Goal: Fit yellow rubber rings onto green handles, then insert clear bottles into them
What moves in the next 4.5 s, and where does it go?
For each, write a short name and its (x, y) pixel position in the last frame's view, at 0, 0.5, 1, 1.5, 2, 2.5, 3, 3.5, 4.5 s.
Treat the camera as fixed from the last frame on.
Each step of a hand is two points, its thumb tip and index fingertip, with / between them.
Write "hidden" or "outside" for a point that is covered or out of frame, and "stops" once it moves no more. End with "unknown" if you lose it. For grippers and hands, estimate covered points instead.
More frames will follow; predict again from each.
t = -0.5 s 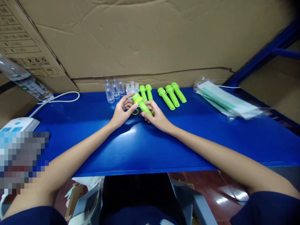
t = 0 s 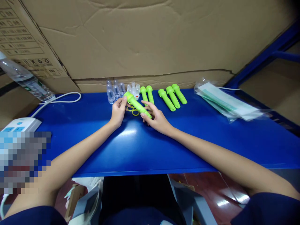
green plastic handle with yellow ring: (138, 106) (134, 111) (161, 92) (158, 96) stops
green plastic handle: (167, 101) (167, 101) (167, 101) (167, 101) (167, 99) (167, 99) (147, 105) (141, 114) (149, 115)
yellow rubber ring: (135, 112) (135, 112) (135, 112) (135, 112) (136, 111) (127, 105) (125, 103) (128, 105) (139, 101)
left hand: (128, 96)/(129, 101) (128, 95)/(131, 105) (130, 106)/(131, 99) (133, 110)/(135, 109) (137, 113)/(136, 114) (132, 101)/(131, 104) (125, 94)/(125, 103) (131, 99)/(130, 102) (141, 107)/(143, 99)
right hand: (141, 114)/(140, 102) (136, 131)/(125, 122) (159, 99)/(153, 95) (157, 104)/(152, 98) (168, 97)/(166, 94) (165, 102)/(168, 97) (149, 111)/(146, 101) (143, 119)/(140, 111) (142, 119)/(139, 94)

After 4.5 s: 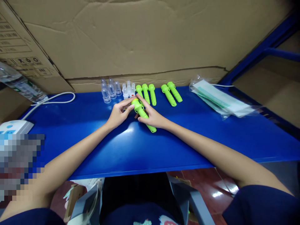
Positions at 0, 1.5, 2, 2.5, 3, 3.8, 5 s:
green plastic handle: (144, 116) (146, 119) (149, 119) (150, 119) (145, 119) (145, 117) (144, 117)
yellow rubber ring: (134, 101) (135, 104) (134, 104) (135, 103) (136, 103) (140, 102) (142, 100)
left hand: (137, 107)/(138, 98) (135, 106)/(135, 103) (136, 107)/(132, 103) (137, 106)/(137, 102) (136, 107)/(136, 105) (134, 112)/(141, 101) (138, 117)/(142, 101)
right hand: (138, 118)/(135, 94) (140, 120)/(133, 99) (140, 121)/(132, 100) (140, 119)/(136, 99) (139, 119)/(136, 102) (140, 116)/(141, 102) (141, 115)/(143, 100)

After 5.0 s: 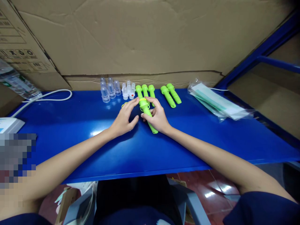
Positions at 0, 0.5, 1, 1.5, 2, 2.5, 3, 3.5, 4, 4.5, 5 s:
left hand: (137, 117)/(142, 101) (139, 119)/(142, 100) (139, 120)/(142, 101) (138, 119)/(142, 101) (137, 118)/(141, 99) (138, 117)/(140, 96) (138, 119)/(140, 97) (138, 120)/(142, 97) (138, 118)/(139, 95) (139, 121)/(142, 98) (137, 119)/(141, 100)
right hand: (141, 115)/(143, 99) (140, 114)/(144, 100) (140, 115)/(144, 101) (140, 115)/(143, 101) (140, 115)/(141, 98) (140, 115)/(139, 96) (140, 115)/(140, 98) (140, 115)/(140, 97) (139, 112)/(144, 93) (139, 114)/(143, 97) (138, 113)/(146, 102)

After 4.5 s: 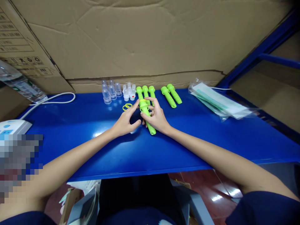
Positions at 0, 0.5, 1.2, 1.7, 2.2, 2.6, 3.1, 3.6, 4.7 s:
green plastic handle: (148, 117) (148, 117) (147, 116) (146, 117) (143, 119) (141, 121) stops
yellow rubber ring: (143, 101) (143, 101) (142, 102) (141, 103) (138, 104) stops
left hand: (140, 121)/(142, 99) (138, 120)/(141, 100) (137, 119)/(140, 102) (137, 117)/(138, 104) (139, 110)/(134, 105) stops
right hand: (140, 114)/(143, 98) (138, 114)/(147, 103) (138, 113)/(148, 105) (137, 114)/(145, 102) (135, 115)/(141, 106) (133, 118)/(141, 107) stops

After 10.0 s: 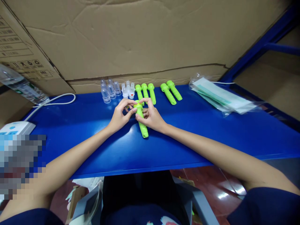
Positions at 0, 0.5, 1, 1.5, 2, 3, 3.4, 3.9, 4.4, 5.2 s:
green plastic handle: (141, 119) (141, 119) (142, 118) (140, 113) (140, 116) (140, 116) (142, 114) (142, 114) (143, 112) (143, 109)
left hand: (137, 109)/(137, 105) (138, 109)/(134, 104) (138, 108)/(132, 105) (134, 106)/(134, 99) (134, 106)/(131, 103) (134, 107)/(134, 104) (135, 107)/(135, 103) (136, 107)/(136, 102) (135, 108)/(137, 103) (131, 108)/(134, 101)
right hand: (135, 118)/(139, 105) (135, 117)/(141, 105) (133, 116)/(142, 104) (136, 110)/(135, 103) (134, 115)/(132, 105) (133, 118)/(132, 105) (136, 115)/(134, 100) (135, 115)/(137, 101) (135, 114)/(137, 105) (137, 106)/(138, 105)

